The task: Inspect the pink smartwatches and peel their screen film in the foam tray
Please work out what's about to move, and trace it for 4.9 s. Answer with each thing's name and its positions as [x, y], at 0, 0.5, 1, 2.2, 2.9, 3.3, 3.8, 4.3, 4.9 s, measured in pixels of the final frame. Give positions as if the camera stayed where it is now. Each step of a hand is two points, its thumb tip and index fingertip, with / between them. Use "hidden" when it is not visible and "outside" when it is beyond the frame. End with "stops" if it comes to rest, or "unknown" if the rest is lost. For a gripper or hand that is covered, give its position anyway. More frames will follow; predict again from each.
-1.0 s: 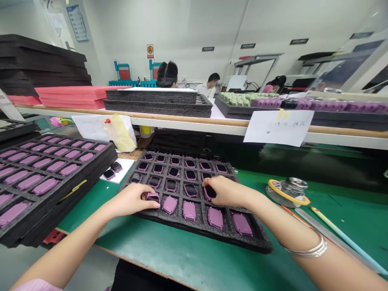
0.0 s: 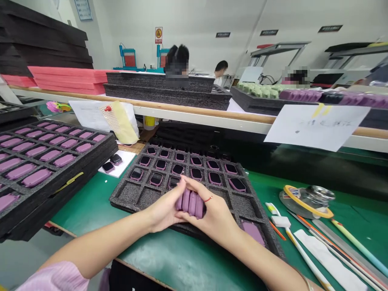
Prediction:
pink smartwatch: [199, 207] [211, 207] [211, 208] [204, 211] [205, 212] [205, 212] [206, 215] [207, 211] [210, 208]
pink smartwatch: [192, 203] [204, 205] [204, 206] [197, 209] [198, 210] [198, 211] [199, 214] [200, 211] [202, 207]
pink smartwatch: [186, 200] [196, 202] [196, 204] [190, 206] [190, 208] [190, 208] [190, 213] [192, 211] [194, 204]
pink smartwatch: [179, 200] [189, 202] [188, 203] [182, 205] [183, 207] [183, 207] [182, 214] [184, 216] [186, 203]
left hand: [190, 178]/[200, 195] [194, 184]/[199, 199] [190, 182]/[200, 188] [212, 230]/[209, 204] [212, 234]/[207, 201] [212, 234]/[206, 202] [212, 236]/[207, 204] [207, 223]/[211, 203] [213, 227]/[210, 203]
right hand: [182, 210]/[182, 175] [185, 212]/[196, 169] [183, 215]/[195, 172] [182, 218]/[192, 174] [182, 224]/[190, 176] [183, 222]/[192, 177] [215, 195]/[198, 170] [185, 220]/[184, 177] [184, 217]/[198, 170]

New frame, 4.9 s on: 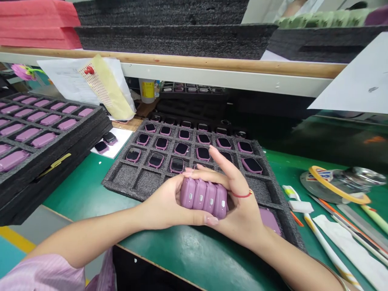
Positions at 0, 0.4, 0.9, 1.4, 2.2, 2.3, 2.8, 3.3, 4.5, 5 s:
pink smartwatch: [221, 201] [221, 202] [223, 202] [217, 201] [207, 204] [208, 204] [213, 206] [219, 198] [199, 192] [202, 193]
pink smartwatch: [210, 198] [211, 199] [213, 199] [208, 199] [198, 200] [199, 201] [202, 206] [208, 196] [185, 194] [187, 196]
pink smartwatch: [199, 195] [200, 194] [202, 197] [198, 193] [189, 197] [189, 198] [191, 207] [197, 195] [177, 193] [178, 194]
pink smartwatch: [189, 192] [189, 190] [191, 193] [188, 189] [180, 195] [180, 195] [180, 208] [186, 194] [169, 191] [170, 191]
left hand: [224, 226]/[219, 192] [218, 212]/[214, 187] [208, 215]/[210, 182] [210, 200]/[207, 181] [222, 223]/[212, 186] [221, 223]/[210, 184] [214, 229]/[217, 192] [213, 228]/[203, 159] [194, 180]/[204, 186] [193, 180]/[210, 180]
right hand: [185, 211]/[208, 151] [185, 206]/[208, 152] [186, 208]/[211, 151] [185, 207]/[199, 160] [183, 207]/[197, 167] [182, 222]/[200, 169] [227, 175]/[196, 157] [183, 208]/[203, 145] [200, 204]/[207, 209] [249, 178]/[254, 187]

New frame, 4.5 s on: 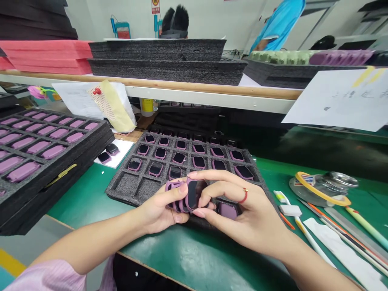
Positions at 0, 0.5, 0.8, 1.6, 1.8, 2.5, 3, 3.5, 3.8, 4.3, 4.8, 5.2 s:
pink smartwatch: [195, 195] [198, 195] [195, 196] [195, 200] [194, 196] [202, 197] [222, 185] stops
pink smartwatch: [184, 197] [186, 198] [183, 198] [181, 200] [180, 199] [183, 200] [191, 195] [186, 197] [188, 201] stops
pink smartwatch: [170, 195] [170, 194] [169, 194] [168, 197] [167, 197] [171, 197] [172, 197] [170, 201] [170, 203] stops
clear screen film: hidden hidden hidden hidden hidden hidden hidden [187, 197] [218, 169] [216, 169] [212, 171] [205, 181]
left hand: [190, 184]/[200, 190] [189, 184]/[205, 184] [184, 183]/[205, 187] [182, 182]/[200, 187] [184, 185]/[197, 185] [189, 185]/[200, 188] [190, 179]/[200, 188] [184, 172]/[194, 195] [187, 175]/[204, 196] [186, 175]/[204, 197] [186, 176]/[203, 197] [184, 175]/[201, 197]
right hand: [196, 205]/[202, 209] [232, 180]/[236, 187] [189, 216]/[196, 176] [232, 239]/[194, 220] [194, 221]/[188, 204] [203, 199]/[199, 174] [222, 186]/[218, 173] [190, 203]/[193, 206] [236, 169]/[237, 177] [223, 185]/[220, 183] [221, 186]/[214, 185] [217, 195]/[207, 194]

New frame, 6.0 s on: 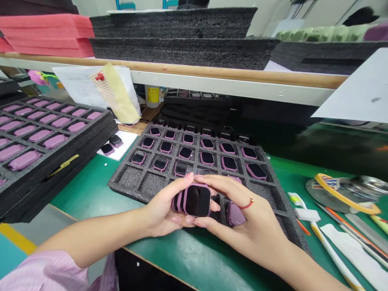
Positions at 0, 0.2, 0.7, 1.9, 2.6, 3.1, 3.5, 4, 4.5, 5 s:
pink smartwatch: [198, 200] [198, 200] [200, 201] [258, 172] [265, 194] stops
pink smartwatch: [182, 200] [183, 200] [183, 201] [187, 196] [198, 203] [203, 203] stops
pink smartwatch: [176, 201] [176, 201] [176, 202] [178, 199] [180, 204] stops
clear screen film: [209, 191] [206, 194] [199, 201] hidden hidden hidden hidden hidden hidden hidden
left hand: [196, 171]/[212, 196] [198, 173]/[211, 195] [197, 172]/[213, 197] [200, 178]/[199, 188] [198, 170]/[204, 201] [198, 172]/[220, 198] [195, 170]/[220, 196] [198, 172]/[220, 197] [198, 172]/[219, 198] [197, 171]/[217, 204]
right hand: [196, 213]/[198, 180] [197, 215]/[199, 177] [240, 228]/[208, 211] [250, 182]/[255, 166] [194, 213]/[204, 211] [255, 170]/[254, 180] [245, 168]/[246, 165] [238, 171]/[237, 171] [239, 174]/[238, 175] [220, 232]/[201, 224]

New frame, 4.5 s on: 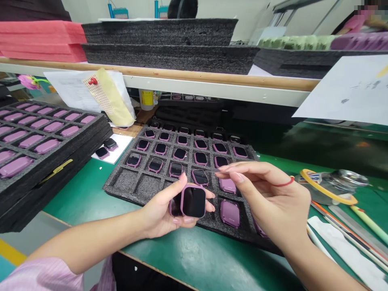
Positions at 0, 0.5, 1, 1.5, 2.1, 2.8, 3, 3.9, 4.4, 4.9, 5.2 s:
pink smartwatch: [193, 201] [195, 201] [195, 204] [182, 190] [165, 188] [148, 187] stops
pink smartwatch: [175, 205] [177, 206] [177, 207] [156, 159] [175, 174] [192, 196] [191, 195] [190, 195] [191, 203] [162, 168] [127, 183]
left hand: [190, 172]/[211, 196] [189, 171]/[209, 203] [193, 175]/[205, 205] [179, 153]/[172, 155] [168, 149]/[187, 167] [188, 167]/[209, 189] [188, 168]/[208, 188] [189, 171]/[199, 194] [188, 167]/[204, 199] [219, 266]/[212, 264] [206, 277]/[204, 276]
right hand: [228, 173]/[227, 174] [213, 229]/[193, 221] [184, 222]/[191, 188] [175, 197]/[176, 179] [181, 190]/[188, 178] [230, 168]/[230, 173] [227, 169]/[232, 164] [190, 218]/[188, 200] [184, 215]/[188, 185] [157, 179]/[159, 164] [117, 173]/[129, 164]

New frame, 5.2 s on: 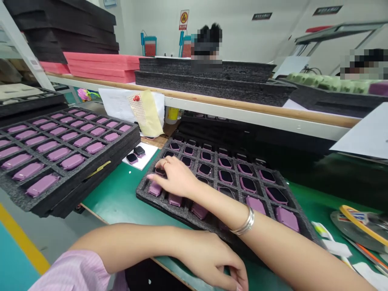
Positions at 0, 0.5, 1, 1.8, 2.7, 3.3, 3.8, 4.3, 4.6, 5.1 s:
stack of pink smartwatches: hidden [173, 166] [196, 175] [227, 191] [241, 208] [239, 213] [243, 214] [241, 213] [240, 212] [238, 211]
left hand: outside outside [254, 271]/[256, 276] [249, 265]/[253, 268] [227, 188]/[238, 202] [250, 225]/[242, 208] [256, 240]/[250, 209] [258, 242]/[251, 212] [257, 241]/[250, 215] [255, 243]/[241, 212]
right hand: [150, 177]/[158, 170] [169, 174]/[174, 163] [195, 185]/[194, 172] [233, 202]/[219, 188] [223, 213]/[242, 172] [222, 218]/[244, 172] [223, 226]/[250, 172] [224, 224]/[248, 172] [222, 222]/[245, 173] [225, 224]/[234, 190]

